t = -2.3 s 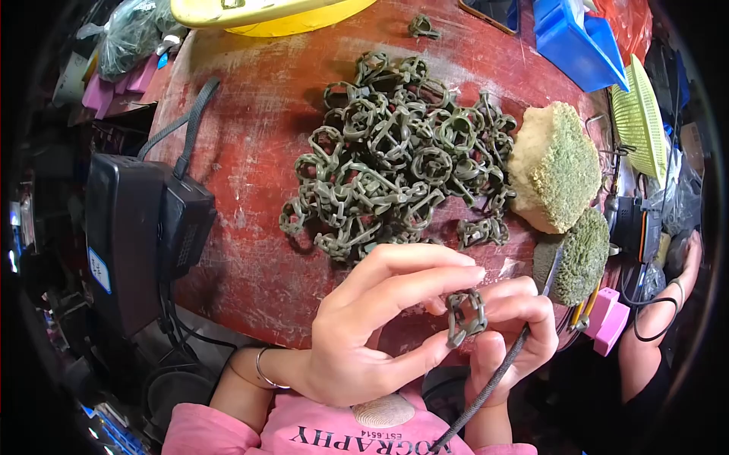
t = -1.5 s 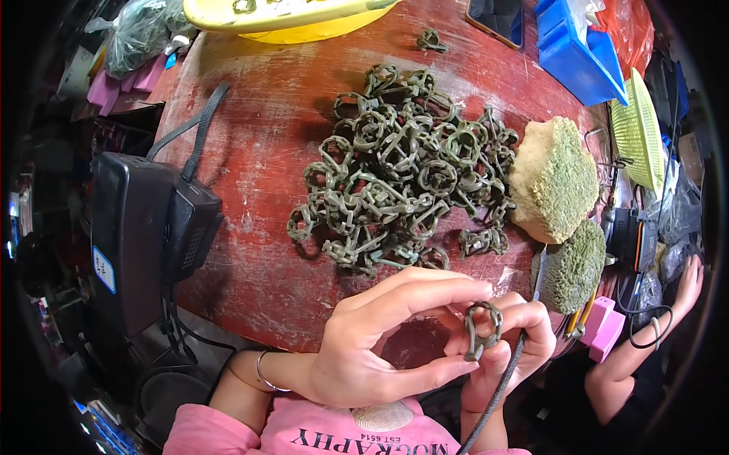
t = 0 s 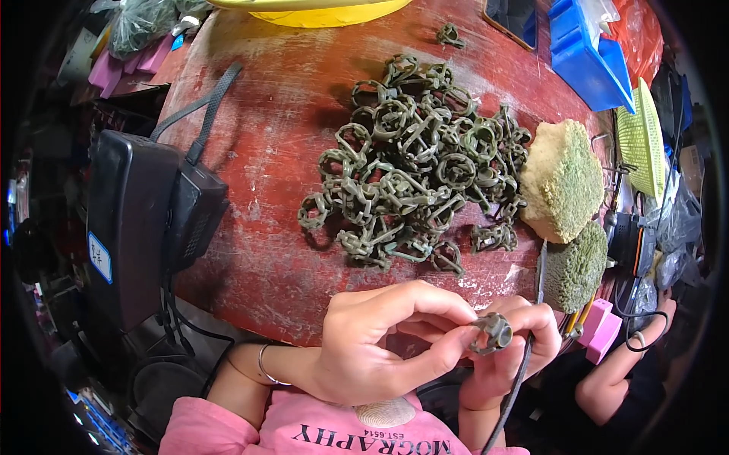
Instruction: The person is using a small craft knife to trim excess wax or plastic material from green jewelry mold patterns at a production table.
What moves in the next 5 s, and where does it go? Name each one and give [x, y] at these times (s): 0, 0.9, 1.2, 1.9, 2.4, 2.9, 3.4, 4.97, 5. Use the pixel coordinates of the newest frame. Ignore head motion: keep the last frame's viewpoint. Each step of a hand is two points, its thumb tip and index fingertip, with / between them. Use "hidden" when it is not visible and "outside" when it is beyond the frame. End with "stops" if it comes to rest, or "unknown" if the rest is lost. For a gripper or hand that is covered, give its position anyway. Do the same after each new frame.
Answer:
green wax ring pattern: [492, 333] [496, 329] [501, 327] [501, 325] [499, 318] [496, 321] [492, 321] stops
left hand: [458, 339]/[464, 312] [455, 329]/[484, 310] [459, 334]/[484, 320] [454, 343]/[473, 325] [461, 337]/[465, 314] [467, 348]/[464, 323] [472, 365]/[474, 324] [462, 337]/[474, 310] [463, 338]/[474, 309]
right hand: [510, 352]/[500, 320] [500, 354]/[496, 335] [511, 352]/[502, 333] [537, 346]/[506, 329] [534, 337]/[516, 321] [495, 352]/[507, 319] [482, 341]/[500, 324] [513, 337]/[499, 328] [513, 336]/[499, 328]

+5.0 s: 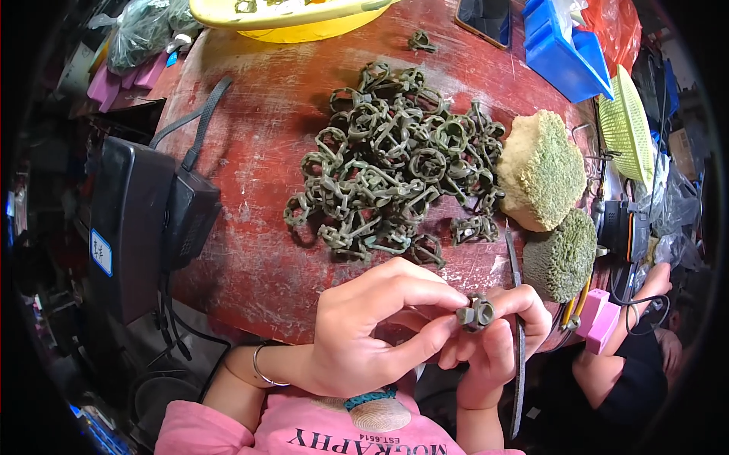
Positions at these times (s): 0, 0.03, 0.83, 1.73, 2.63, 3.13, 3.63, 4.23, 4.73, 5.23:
dark metal craft knife: [521, 330] [521, 329] [493, 309] [561, 368] [517, 369] [504, 369] [563, 392] [531, 394] [525, 397] [523, 400]
green wax ring pattern: [475, 313] [475, 313] [445, 306] [459, 350] [481, 343] [466, 346] [458, 339] [466, 342] [474, 341] [478, 343]
left hand: [445, 325]/[454, 297] [446, 326]/[454, 296] [426, 320]/[425, 298] [443, 342]/[459, 329] [459, 375]/[478, 311] [451, 369]/[470, 318] [443, 369]/[458, 317] [450, 368]/[461, 320] [448, 344]/[468, 319] [446, 337]/[461, 323]
right hand: [496, 322]/[483, 316] [496, 322]/[483, 316] [485, 256]/[497, 234] [508, 349]/[523, 307] [480, 359]/[488, 355] [475, 361]/[474, 359] [566, 393]/[547, 356] [541, 408]/[509, 373] [537, 417]/[508, 382] [529, 414]/[509, 377]

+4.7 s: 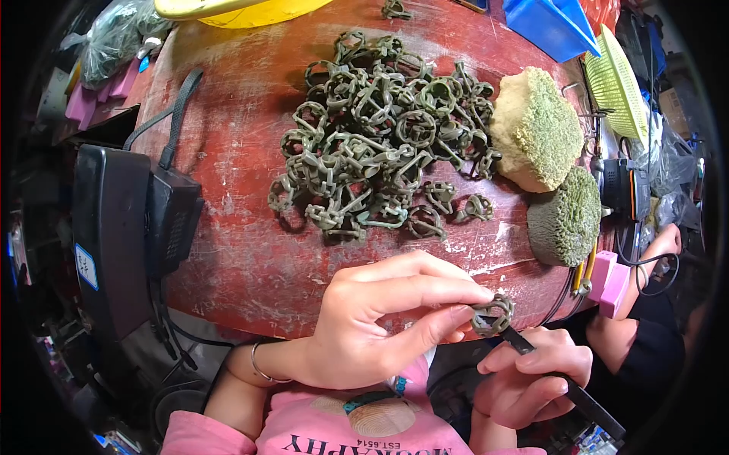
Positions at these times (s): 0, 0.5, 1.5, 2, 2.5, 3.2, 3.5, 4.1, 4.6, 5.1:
dark metal craft knife: [552, 372] [551, 375] [553, 368] [546, 371] [541, 378] [542, 375] [534, 371] [533, 379] stops
green wax ring pattern: [491, 315] [496, 317] [495, 325] [492, 332] [493, 331] [491, 329] [492, 326] [502, 324] [506, 327] [500, 331]
left hand: [462, 321]/[482, 292] [460, 314]/[474, 297] [457, 317]/[491, 302] [457, 321]/[496, 302] [454, 318]/[497, 304] [461, 319]/[494, 303] [465, 317]/[490, 300] [472, 332]/[482, 307] [466, 339]/[478, 326] [465, 345]/[470, 335]
right hand: [568, 392]/[532, 356] [559, 390]/[532, 351] [570, 389]/[547, 362] [546, 383]/[524, 367] [529, 392]/[518, 375] [533, 367]/[530, 361] [535, 391]/[522, 366] [532, 386]/[513, 363] [538, 349]/[521, 364] [547, 399]/[527, 354]

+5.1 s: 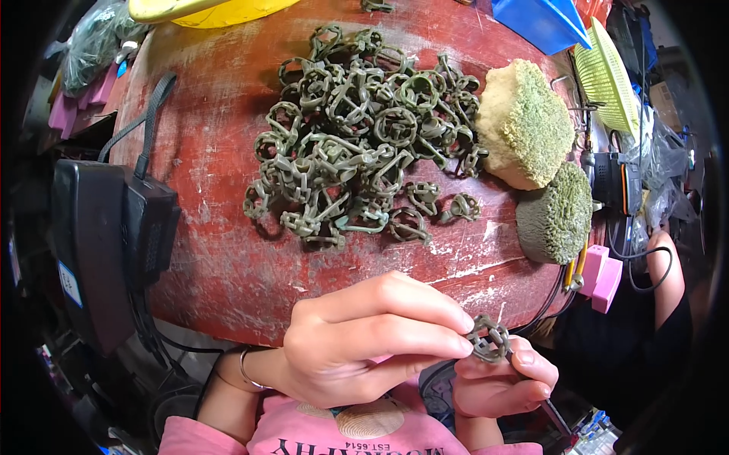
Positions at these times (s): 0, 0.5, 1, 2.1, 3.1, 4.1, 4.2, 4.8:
dark metal craft knife: [530, 384] [513, 363] [513, 355] [492, 347] [496, 307] [478, 338] [478, 339] [490, 347]
green wax ring pattern: [487, 339] [477, 336] [475, 335] [456, 329] [359, 298] [376, 336] stops
green wax ring pattern: [461, 208] [461, 208] [461, 208] [461, 208] [461, 208] [471, 314] stops
left hand: [451, 353]/[456, 345] [445, 346]/[447, 337] [431, 347]/[455, 342] [433, 351]/[433, 356] [401, 326]/[415, 289] [431, 335]/[450, 313] [433, 335]/[448, 318] [439, 344]/[442, 325]
right hand: [539, 403]/[517, 358] [491, 379]/[492, 333] [502, 378]/[490, 325] [428, 353]/[459, 333] [460, 266]/[477, 260] [434, 319]/[469, 299] [436, 320]/[471, 300] [435, 336]/[468, 311]

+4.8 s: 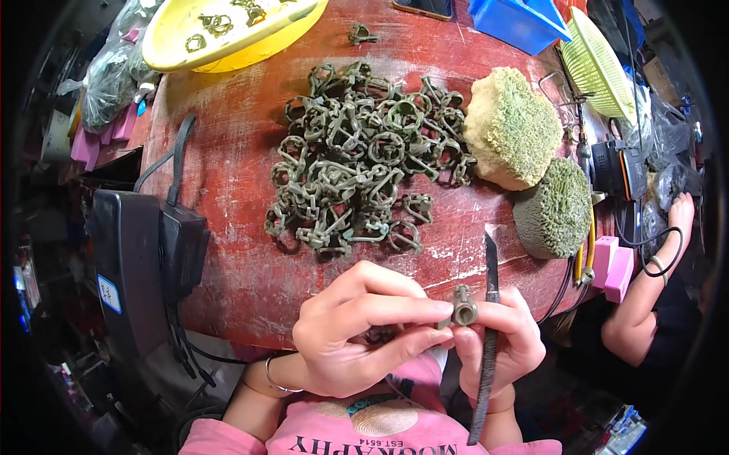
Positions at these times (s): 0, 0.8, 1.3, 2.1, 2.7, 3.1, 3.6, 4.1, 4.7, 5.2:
dark metal craft knife: [490, 338] [488, 343] [509, 342] [561, 346] [560, 341] [561, 347] [563, 351] [564, 353] [572, 358] [572, 357]
green wax ring pattern: [380, 333] [383, 326] [390, 322] [382, 328] [384, 336] [385, 337] stops
green wax ring pattern: [461, 307] [459, 313] [470, 331] [463, 322] [463, 326] [464, 330] [463, 332] [460, 335] [463, 336] [466, 342]
left hand: [439, 335]/[438, 315] [445, 325]/[438, 302] [452, 336]/[446, 307] [440, 326]/[440, 308] [444, 330]/[450, 315] [447, 332]/[454, 320] [447, 334]/[457, 320] [447, 335]/[455, 325] [452, 336]/[459, 326] [451, 340]/[462, 329]
right hand: [440, 331]/[465, 304] [438, 339]/[461, 318] [454, 358]/[478, 337] [588, 352]/[548, 350] [582, 342]/[536, 335] [589, 360]/[549, 319] [584, 339]/[539, 316] [561, 343]/[530, 340] [586, 368]/[559, 356] [578, 352]/[558, 334]

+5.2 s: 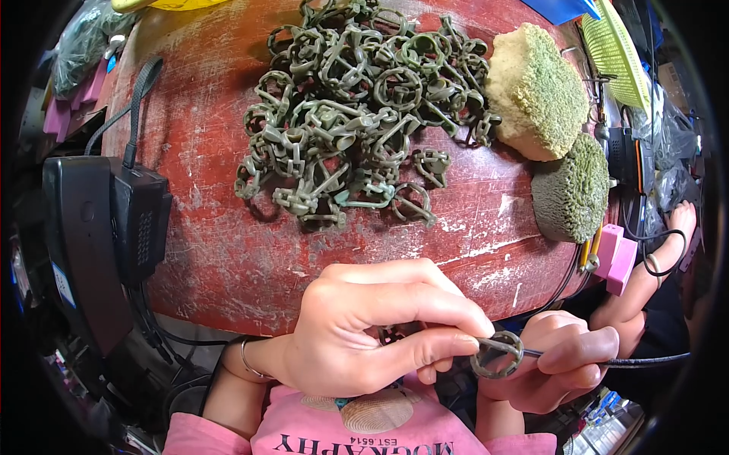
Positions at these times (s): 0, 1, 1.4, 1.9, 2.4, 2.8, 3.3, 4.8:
dark metal craft knife: [592, 362] [583, 364] [583, 379] [575, 357] [579, 352] [583, 340] [582, 365] [574, 355]
green wax ring pattern: [391, 334] [393, 338] [392, 334] [393, 335] [395, 336] [399, 334] [391, 309] [398, 331]
green wax ring pattern: [497, 354] [495, 352] [494, 352] [495, 342] [498, 338] [502, 350] [488, 335] [498, 341]
left hand: [466, 339]/[480, 327] [467, 340]/[480, 327] [464, 340]/[478, 328] [467, 335]/[478, 322] [467, 331]/[477, 318] [480, 341]/[480, 322] [473, 325]/[469, 310] [455, 339]/[458, 301]
right hand: [601, 358]/[578, 333] [588, 378]/[550, 357] [580, 407]/[544, 378] [602, 357]/[554, 359] [569, 348]/[550, 328] [608, 340]/[580, 335] [609, 362]/[569, 368] [599, 366]/[546, 346]

